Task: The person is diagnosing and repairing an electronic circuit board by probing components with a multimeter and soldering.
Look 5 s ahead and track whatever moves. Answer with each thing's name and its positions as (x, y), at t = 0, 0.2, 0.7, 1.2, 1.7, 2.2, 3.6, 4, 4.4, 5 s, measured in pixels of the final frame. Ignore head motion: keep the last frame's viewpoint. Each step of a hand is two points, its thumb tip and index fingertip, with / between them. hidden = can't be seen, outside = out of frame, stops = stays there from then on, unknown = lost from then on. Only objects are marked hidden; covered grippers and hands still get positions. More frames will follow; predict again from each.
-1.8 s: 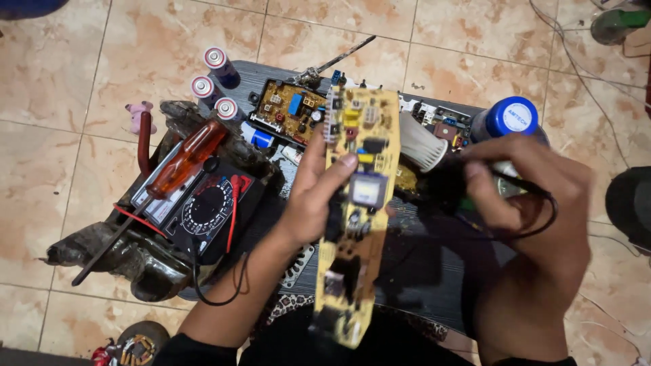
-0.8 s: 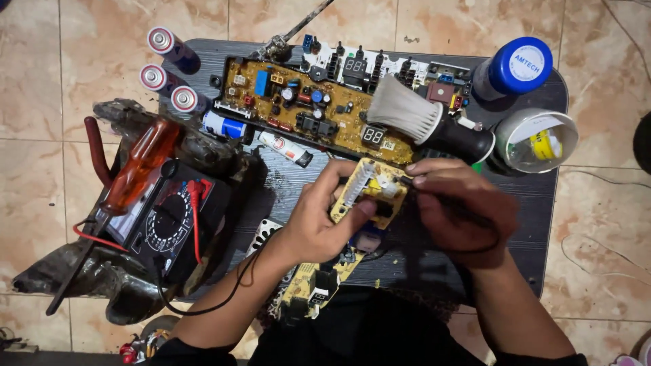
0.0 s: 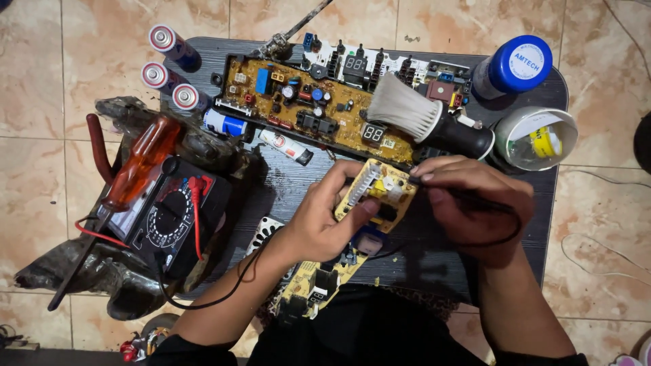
black multimeter probe: (460, 194) (459, 194) (459, 193) (456, 195) (452, 194) (447, 200) (435, 209) (444, 207) (451, 210) (447, 213)
left hand: (375, 202)/(378, 181) (375, 203)/(378, 179) (375, 201)/(376, 179) (374, 201)/(377, 177) (375, 203)/(379, 177) (373, 198)/(373, 181) (374, 196)/(374, 175) (387, 208)/(388, 186) (383, 202)/(384, 180) (383, 201)/(381, 183)
right hand: (430, 184)/(424, 182) (430, 182)/(429, 182) (430, 184)/(425, 182) (427, 183)/(423, 181) (421, 183)/(417, 183) (418, 185)/(414, 186) (401, 202)/(406, 194) (414, 202)/(415, 191) (416, 202)/(417, 194) (413, 208)/(412, 195)

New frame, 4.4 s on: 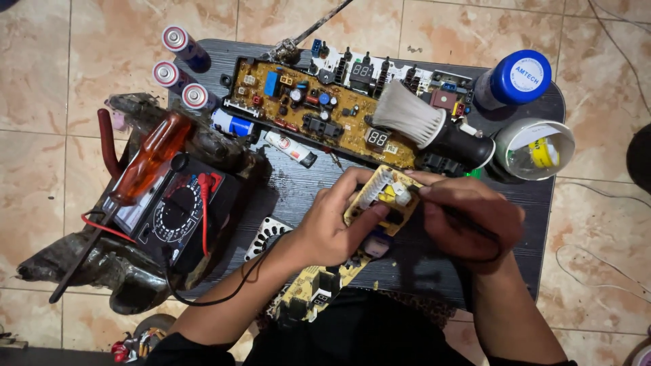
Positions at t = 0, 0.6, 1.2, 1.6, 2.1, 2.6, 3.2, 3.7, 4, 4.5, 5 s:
black multimeter probe: (455, 213) (450, 216) (445, 216) (450, 212) (467, 210) (445, 214) (433, 214) (463, 196) (451, 182) (449, 185) (455, 196)
left hand: (389, 204)/(389, 183) (388, 204)/(387, 185) (386, 201)/(386, 185) (391, 204)/(390, 186) (393, 203)/(392, 184) (390, 208)/(393, 191) (393, 218)/(394, 197) (392, 208)/(393, 187) (390, 208)/(392, 187) (401, 227)/(391, 206) (405, 224)/(401, 201)
right hand: (421, 205)/(421, 197) (417, 211)/(417, 199) (413, 209)/(412, 197) (422, 211)/(422, 193) (435, 201)/(432, 190) (416, 206)/(417, 197) (411, 204)/(410, 195) (445, 186)/(440, 170) (434, 200)/(421, 178) (411, 192)/(413, 177) (414, 191)/(418, 176)

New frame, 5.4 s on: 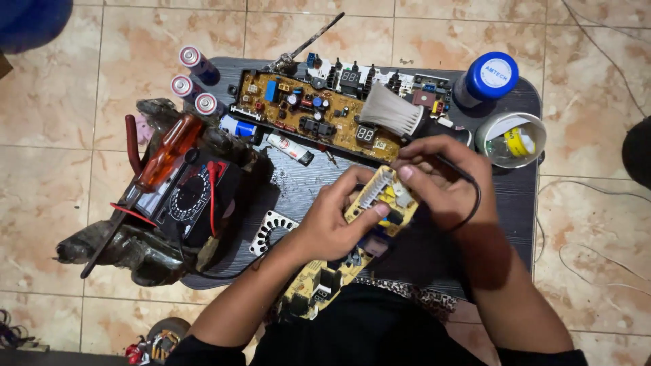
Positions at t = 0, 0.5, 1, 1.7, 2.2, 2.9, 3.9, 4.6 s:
long yellow circuit board: (353, 242) (352, 238) (356, 237) (354, 237) (357, 236) (340, 225) (338, 224) (334, 226)
black multimeter probe: (446, 163) (451, 172) (457, 168) (446, 176) (445, 173) (459, 189) (453, 214) (438, 228)
left hand: (389, 208)/(386, 184) (382, 204)/(381, 181) (384, 201)/(388, 179) (383, 196)/(385, 176) (385, 199)/(387, 178) (357, 179)/(356, 159) stops
right hand: (402, 167)/(404, 147) (426, 160)/(410, 149) (424, 157)/(414, 162) (416, 163)/(406, 166) (422, 162)/(411, 160) (436, 179)/(437, 170) (443, 203)/(433, 207) (411, 205)/(435, 227)

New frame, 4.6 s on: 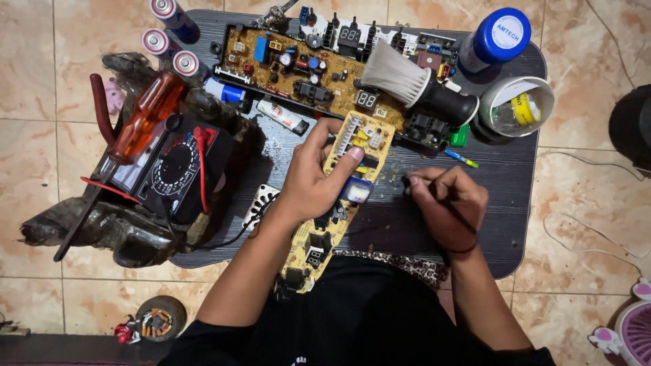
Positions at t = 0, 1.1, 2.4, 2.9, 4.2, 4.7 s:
long yellow circuit board: (337, 200) (336, 201) (336, 203) (335, 203) (399, 158) (366, 206)
black multimeter probe: (442, 201) (420, 199) (426, 193) (433, 193) (523, 237) (457, 301)
left hand: (359, 148)/(356, 130) (360, 151)/(357, 134) (360, 150)/(357, 132) (358, 149)/(355, 132) (337, 175)/(244, 120) (354, 201)/(199, 105)
right hand: (415, 177)/(439, 200) (403, 174)/(418, 200) (422, 174)/(429, 193) (422, 172)/(447, 191) (497, 188)/(471, 191) (401, 293)/(392, 290)

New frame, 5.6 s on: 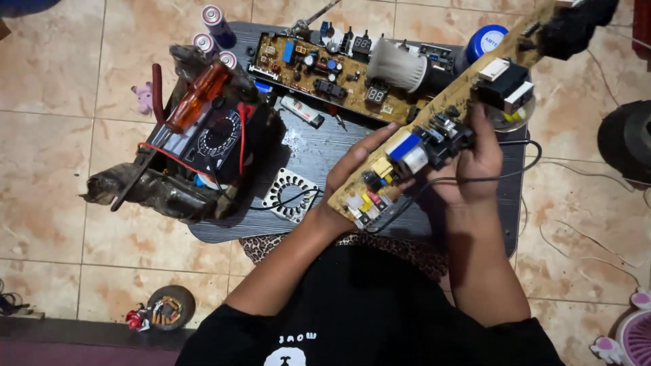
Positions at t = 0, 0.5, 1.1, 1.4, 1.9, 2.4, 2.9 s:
long yellow circuit board: (463, 117) (442, 112) (385, 77) (359, 64) stops
black multimeter probe: (498, 143) (513, 129) (488, 167) (437, 147) (442, 140) (432, 143) (435, 142)
left hand: (365, 150)/(393, 129) (351, 124)/(381, 99) (375, 90)/(375, 62) (374, 79)/(360, 55) (371, 73)/(351, 46) (371, 74)/(349, 47) (370, 74)/(346, 45)
right hand: (475, 109)/(452, 87) (464, 106)/(456, 95) (442, 156)/(454, 150) (414, 140)/(408, 143) (415, 135)/(411, 139) stops

